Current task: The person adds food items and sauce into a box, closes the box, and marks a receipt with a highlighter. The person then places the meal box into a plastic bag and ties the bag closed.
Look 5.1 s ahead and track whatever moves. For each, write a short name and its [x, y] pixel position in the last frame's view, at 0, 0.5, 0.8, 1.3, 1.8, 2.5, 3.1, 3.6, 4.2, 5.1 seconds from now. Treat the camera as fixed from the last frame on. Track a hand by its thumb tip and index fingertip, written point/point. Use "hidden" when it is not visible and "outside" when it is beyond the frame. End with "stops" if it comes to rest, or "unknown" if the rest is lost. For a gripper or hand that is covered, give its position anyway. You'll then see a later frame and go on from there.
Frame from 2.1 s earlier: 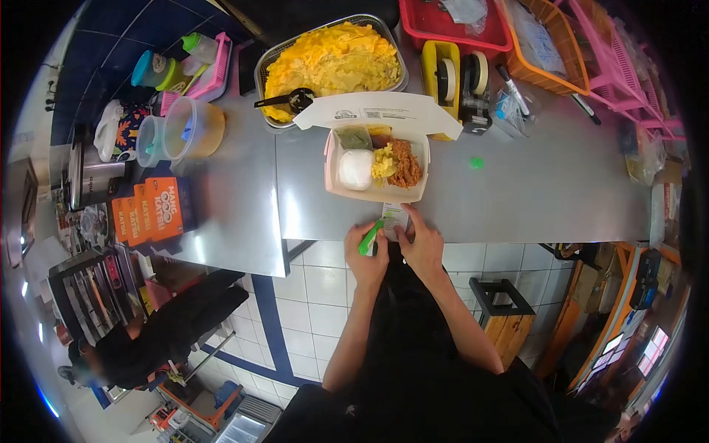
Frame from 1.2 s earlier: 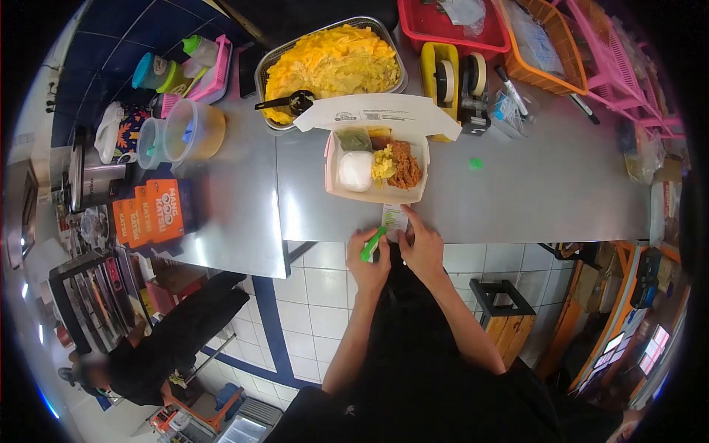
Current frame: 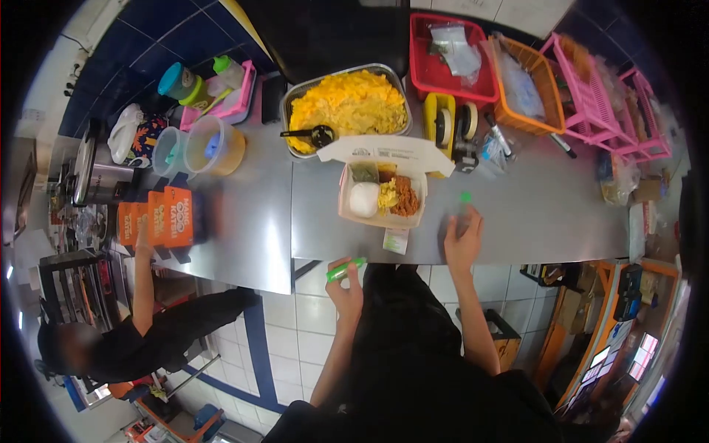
green highlighter: [345, 269] [401, 229] [421, 223] [439, 236] [432, 232] [466, 191] stops
green highlighter cap: [466, 197] [443, 220] [443, 228] [464, 233] [451, 232] hidden hidden hidden hidden hidden
left hand: [353, 263]/[349, 260] [401, 229]/[398, 228] [433, 222]/[430, 221] [456, 244]/[454, 235] [441, 228]/[439, 224] [372, 200]/[345, 176] [367, 197]/[346, 190] [363, 223]/[372, 185] [353, 221]/[374, 190] [357, 223]/[358, 206]
right hand: [449, 221]/[461, 206] [452, 211]/[440, 214] [455, 218]/[442, 221] [474, 222]/[462, 222] [460, 217]/[453, 221] [401, 207]/[423, 188] [403, 204]/[428, 187] [391, 231]/[393, 196] [394, 228]/[400, 207] [412, 227]/[415, 218]

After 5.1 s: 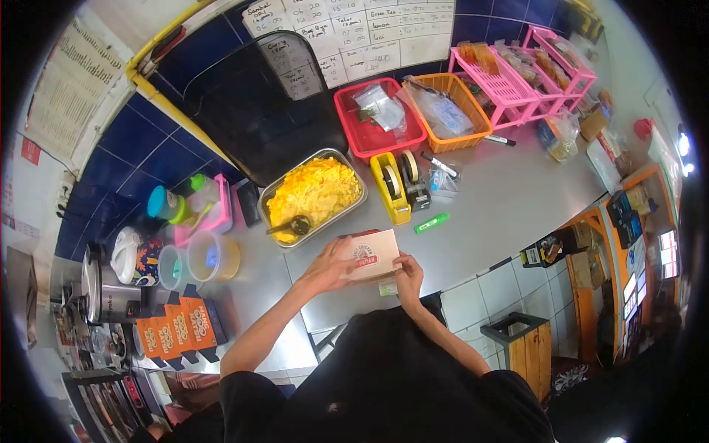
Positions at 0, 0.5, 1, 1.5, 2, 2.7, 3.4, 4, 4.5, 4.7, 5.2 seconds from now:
left hand: [350, 284]/[346, 270] [353, 284]/[346, 273] [366, 270]/[358, 262] [390, 208]/[384, 206] [404, 207]/[394, 209] [394, 228]/[389, 230] [367, 275]/[362, 272] [369, 282]/[365, 268] [344, 263]/[330, 254] [342, 267]/[325, 258] [376, 289]/[375, 288]
right hand: [396, 270]/[396, 262] [373, 278]/[368, 265] [373, 278]/[368, 267] [373, 278]/[361, 261] [371, 276]/[359, 260] [372, 276]/[361, 260] [373, 277]/[379, 266] [373, 279]/[375, 269] [383, 259]/[395, 235] [392, 259]/[402, 239] [383, 299]/[389, 290]

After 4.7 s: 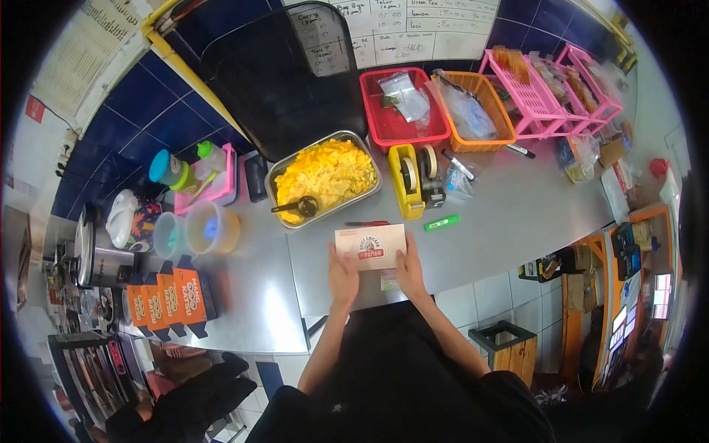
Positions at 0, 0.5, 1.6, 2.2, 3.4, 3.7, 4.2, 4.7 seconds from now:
cardboard meal box: [371, 247] [371, 248] [369, 250] [438, 263] [457, 260] stops
paper receipt: [390, 281] [384, 287] [372, 252] [440, 264] stops
left hand: [347, 256]/[331, 245] [379, 284]/[377, 282] [353, 256]/[341, 239] [419, 263]/[408, 241] [409, 241]/[404, 243] [439, 265]/[432, 264] [437, 262]/[419, 267] [415, 270]/[399, 265]
right hand: [399, 255]/[412, 235] [383, 294]/[391, 285] [380, 264]/[372, 244] [441, 280]/[439, 256] [454, 279]/[454, 251] stops

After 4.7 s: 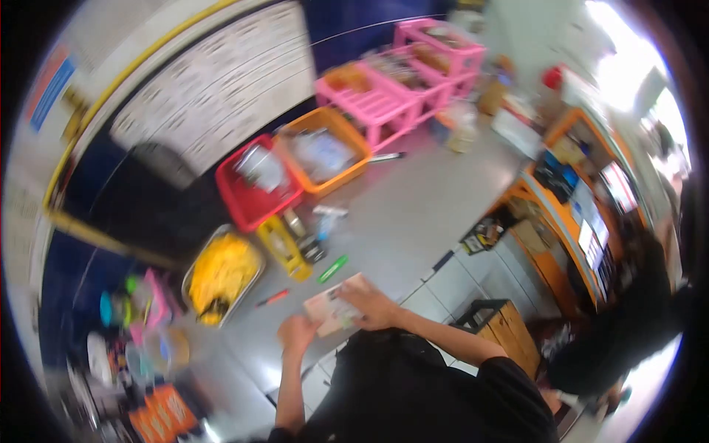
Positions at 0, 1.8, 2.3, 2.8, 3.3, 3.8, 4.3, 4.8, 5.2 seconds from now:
cardboard meal box: [337, 305] [453, 186] stops
clear plastic bag: hidden hidden hidden [531, 89] [531, 140] [544, 167] [547, 191] [569, 226] [560, 185]
stack of clear plastic bags: hidden hidden hidden [505, 97] [507, 167] [513, 176] [494, 183] [505, 156] [509, 135]

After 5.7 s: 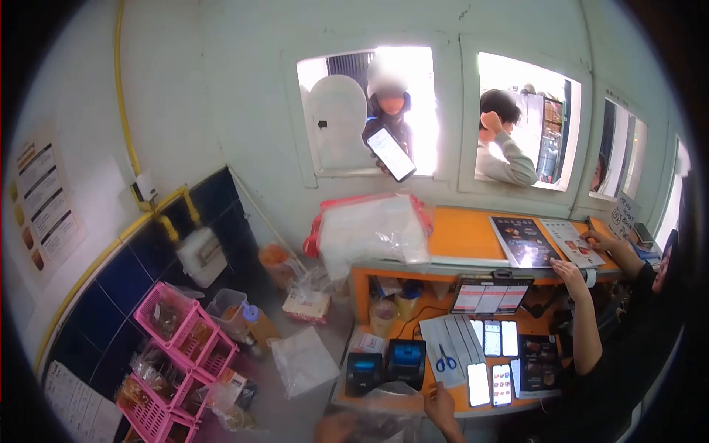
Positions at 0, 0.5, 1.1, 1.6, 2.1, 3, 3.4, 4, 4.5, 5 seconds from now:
clear plastic bag: [388, 412] [388, 413] [401, 417] [389, 406] [373, 416] [340, 436] outside outside outside outside
left hand: [355, 410]/[353, 416] [373, 403]/[386, 408] [385, 419]/[380, 415] [384, 419]/[378, 412] unknown
right hand: [424, 393]/[428, 390] [399, 405]/[400, 399] [399, 405]/[396, 399] [397, 417]/[396, 405] unknown

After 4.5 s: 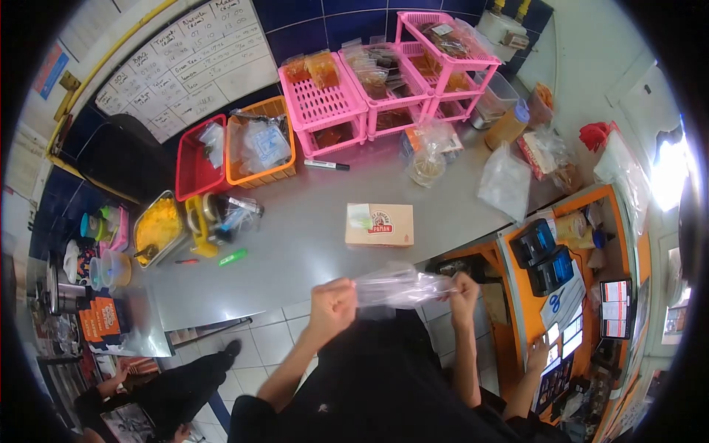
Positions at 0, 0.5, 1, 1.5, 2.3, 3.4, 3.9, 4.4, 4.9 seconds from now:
cardboard meal box: [379, 225] [379, 225] [379, 225] [379, 225] [381, 224] [381, 224] [405, 297] [367, 227] [309, 232]
paper receipt: [359, 217] [359, 217] [359, 217] [359, 217] [359, 217] [382, 228] [393, 290] [351, 232] [294, 241]
clear plastic bag: [399, 290] [387, 279] [397, 267] [416, 281] [448, 266] [448, 280] [437, 261] [369, 239] [319, 245]
left hand: [358, 285]/[346, 300] [376, 281]/[376, 285] [371, 286]/[364, 296] [377, 266]/[372, 261] [365, 222]/[355, 213] [371, 244]/[385, 217] [399, 316]/[404, 282] [359, 230]/[363, 226] [299, 223]/[317, 217]
right hand: [443, 282]/[453, 292] [396, 278]/[403, 286] [417, 266]/[423, 267] [441, 277]/[446, 265] [482, 262]/[489, 265] [488, 272]/[491, 272] [458, 276]/[463, 265] [405, 315]/[408, 316] [368, 337]/[370, 335]

